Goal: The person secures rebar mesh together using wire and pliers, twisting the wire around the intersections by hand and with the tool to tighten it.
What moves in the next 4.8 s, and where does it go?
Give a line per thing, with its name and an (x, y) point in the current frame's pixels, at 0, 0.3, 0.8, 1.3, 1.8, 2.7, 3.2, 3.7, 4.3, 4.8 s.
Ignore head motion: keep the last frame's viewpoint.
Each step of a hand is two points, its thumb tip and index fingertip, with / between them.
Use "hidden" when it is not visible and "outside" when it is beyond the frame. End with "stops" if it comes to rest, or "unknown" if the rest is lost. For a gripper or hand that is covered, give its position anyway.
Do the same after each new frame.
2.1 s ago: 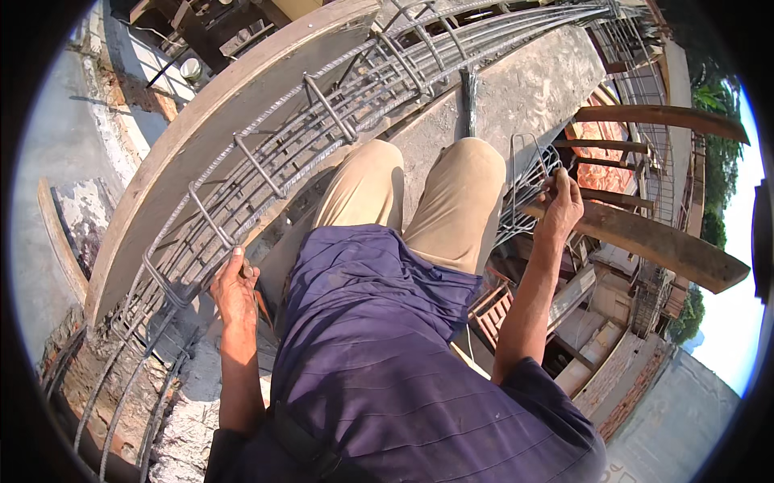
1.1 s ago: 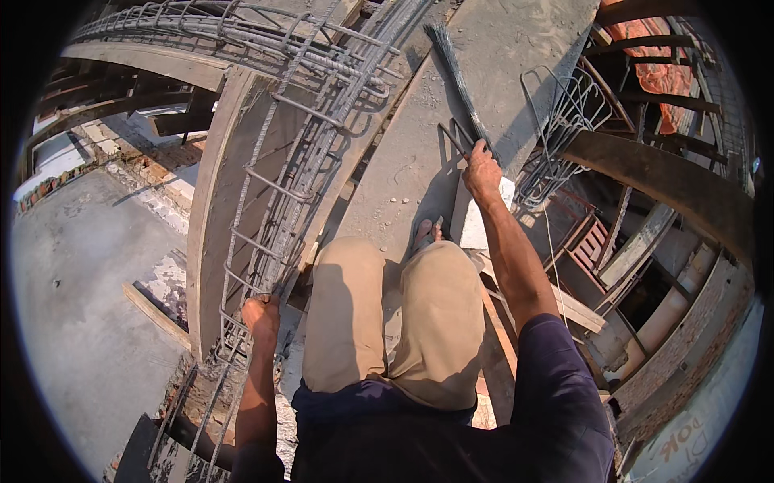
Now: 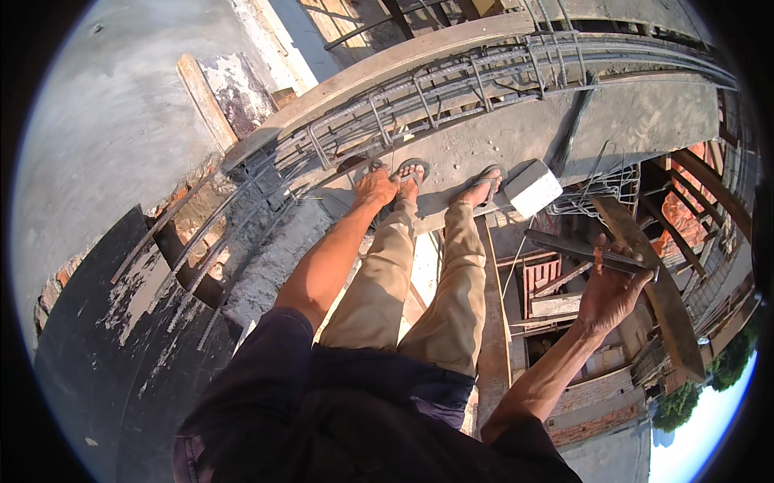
long-handled steel pincer pliers: (593, 254) (561, 302) (481, 287) (521, 267) (540, 260) (515, 280) (503, 286) (519, 281) (478, 314) (452, 320)
thin strand of tie wire: (360, 169) (378, 178) (410, 195) (443, 214) (440, 212) (435, 208) (379, 213) (379, 219) (379, 226) (374, 238)
left hand: (399, 178)/(386, 167) (395, 211)/(384, 196) (425, 241)/(417, 228) (471, 243)/(462, 236) (454, 235)/(448, 244) (442, 239)/(438, 231) (422, 232)/(415, 216) (424, 235)/(415, 217) (378, 222)/(381, 211) (374, 229)/(384, 219)
right hand: (651, 274)/(641, 248) (599, 253)/(569, 234) (476, 285)/(479, 271) (513, 265)/(516, 261) (534, 268)/(536, 261) (511, 283)/(510, 278) (495, 293)/(499, 288) (509, 287)/(513, 281) (470, 321)/(474, 314) (435, 330)/(449, 318)

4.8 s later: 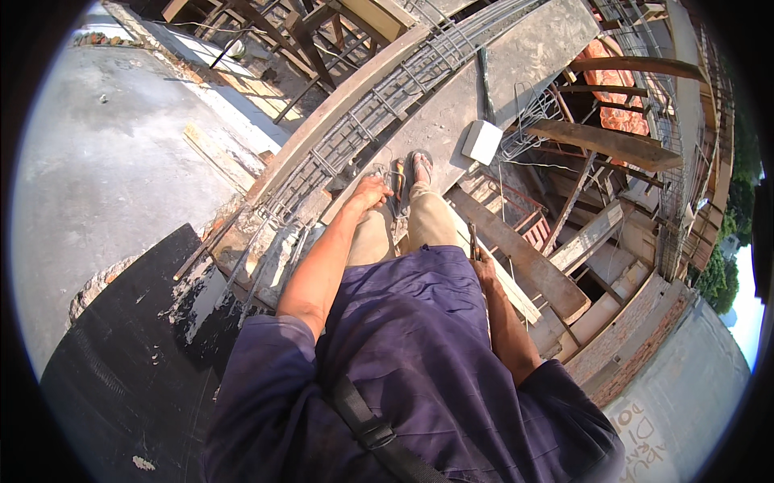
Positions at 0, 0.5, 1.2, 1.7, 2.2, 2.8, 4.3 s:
long-handled steel pincer pliers: (474, 245) (458, 260) (601, 306) (595, 293) (584, 292) (584, 296) (595, 293)
left hand: (388, 186)/(391, 181) (374, 193)/(371, 180) (377, 177)/(380, 162) (369, 187)/(372, 175) (377, 176)/(382, 165) (371, 177)/(376, 166) (374, 185)/(380, 174)
right hand: (466, 259)/(471, 247) (457, 266)/(465, 251) (587, 301)/(587, 307) (581, 293)/(583, 302) (579, 292)/(584, 301) (586, 297)/(591, 302) (580, 294)/(583, 304)

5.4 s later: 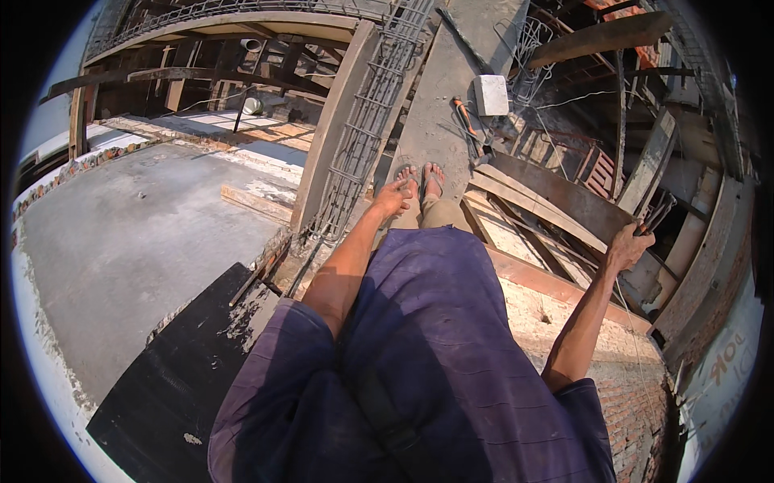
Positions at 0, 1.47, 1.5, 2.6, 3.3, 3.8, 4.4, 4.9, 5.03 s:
long-handled steel pincer pliers: (653, 217) (515, 200) (511, 206) (463, 145) (414, 129) (406, 136) stops
thin strand of tie wire: hidden hidden hidden hidden (379, 135) (380, 132) (403, 143) (420, 151) (431, 158)
left hand: (412, 192)/(406, 181) (458, 236)/(446, 240) (466, 244)/(452, 252) (372, 156)/(362, 157) (378, 129)/(379, 137) (378, 130)/(379, 134) (392, 140)/(399, 142) (387, 119)/(399, 126) (389, 124)/(405, 127)
right hand: (638, 220)/(645, 231) (510, 215)/(516, 219) (507, 221)/(512, 224) (468, 158)/(474, 157) (411, 133)/(417, 132) (409, 141)/(406, 135) (401, 140)/(406, 144) (417, 134)/(419, 126) (410, 139)/(418, 143)

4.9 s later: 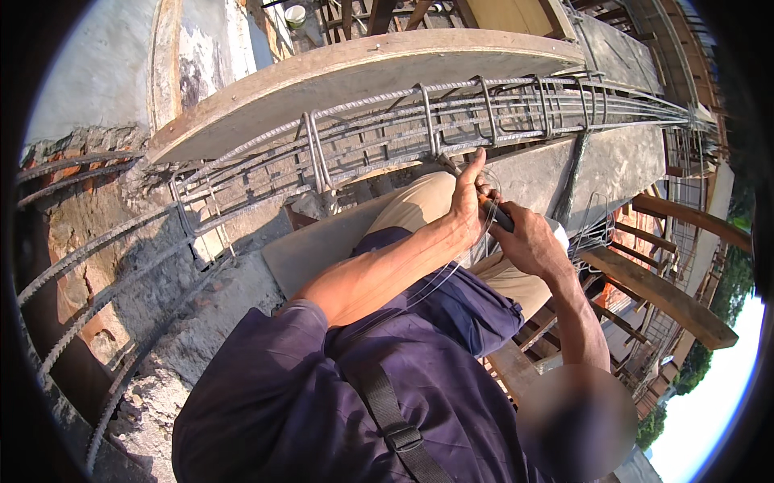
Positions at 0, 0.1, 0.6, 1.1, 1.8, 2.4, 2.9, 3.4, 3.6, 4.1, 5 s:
long-handled steel pincer pliers: (484, 203) (481, 210) (497, 149) (471, 212) (504, 127) (448, 190) (445, 204) (460, 206) (475, 206) (506, 152) (487, 210)
thin strand of tie wire: (466, 251) (480, 281) (485, 252) (489, 224) hidden hidden (477, 198) (496, 193) (507, 207) (487, 195) (480, 240)
left hand: (479, 156)/(481, 185) (479, 166)/(493, 199) (481, 124)/(494, 132) (484, 191)/(485, 212) (483, 108)/(497, 111) (494, 293)/(506, 253) (441, 144)/(429, 149) (441, 140)/(430, 148) (451, 165)/(438, 131) (519, 149)/(512, 128) (506, 216)/(512, 206)
right hand: (496, 227)/(504, 217) (488, 225)/(481, 238) (525, 145)/(524, 139) (473, 237)/(468, 255) (538, 131)/(530, 111) (454, 231)/(454, 240) (453, 230)/(447, 251) (473, 224)/(456, 230) (484, 215)/(477, 233) (527, 157)/(532, 119) (501, 233)/(504, 245)

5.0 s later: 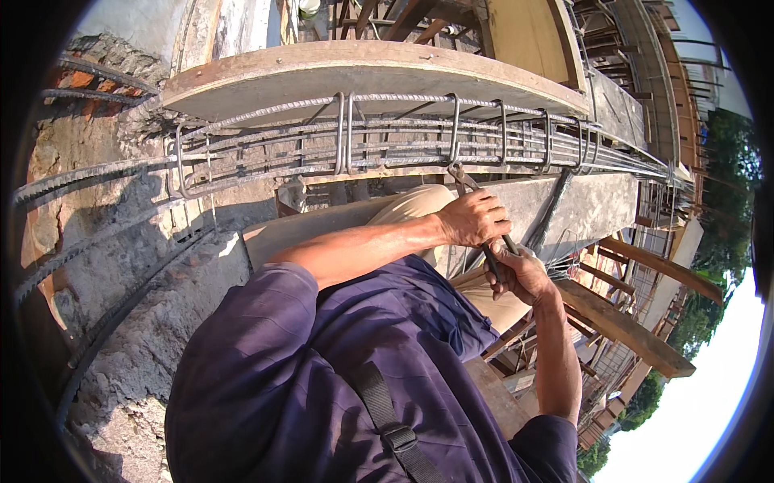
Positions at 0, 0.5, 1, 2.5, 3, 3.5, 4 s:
long-handled steel pincer pliers: (484, 223) (524, 167) (530, 185) (462, 229) (516, 156) (516, 182) (448, 201)
thin strand of tie wire: (474, 250) hidden hidden hidden (494, 194) (505, 228) hidden
left hand: (499, 231)/(506, 223) (528, 179)/(527, 161) (523, 197)/(522, 184) (453, 232)/(486, 225) (524, 166)/(513, 151) (510, 194)/(522, 173) (452, 148)/(430, 160)
right hand: (497, 245)/(496, 257) (537, 211)/(549, 168) (536, 221)/(544, 190) (465, 251)/(466, 262) (541, 169)/(542, 144) (526, 197)/(534, 190) (449, 219)/(457, 228)

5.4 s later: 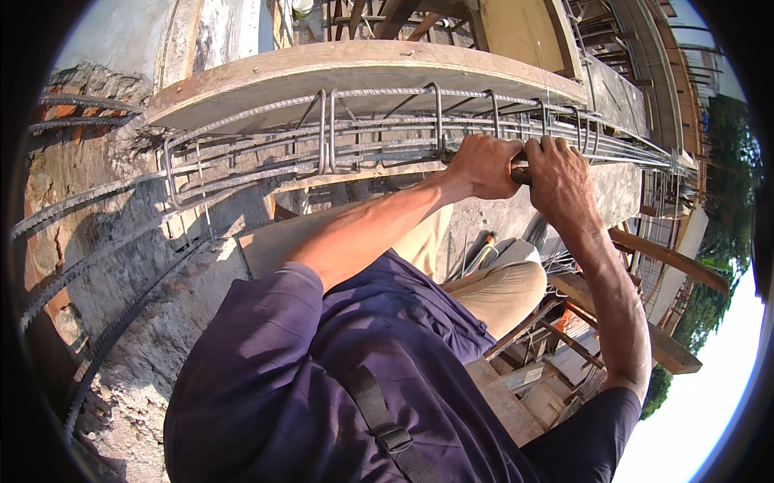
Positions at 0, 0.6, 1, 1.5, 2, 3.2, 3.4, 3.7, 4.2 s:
long-handled steel pincer pliers: (516, 167) (495, 207) (449, 203) (443, 201) (450, 210) (438, 207) (441, 212) (469, 221) (510, 180)
left hand: (519, 174)/(511, 161) (493, 204)/(510, 177) (448, 149)/(430, 156) (447, 142)/(431, 150) (439, 147)/(422, 156) (440, 150)/(426, 152) (437, 174)/(439, 147) (477, 223)/(501, 217) (508, 187)/(517, 162)
right hand: (541, 166)/(539, 155) (503, 219)/(512, 219) (444, 223)/(448, 231) (437, 219)/(441, 229) (448, 237)/(439, 251) (430, 232)/(423, 245) (437, 234)/(429, 247) (479, 232)/(474, 248) (536, 186)/(532, 173)

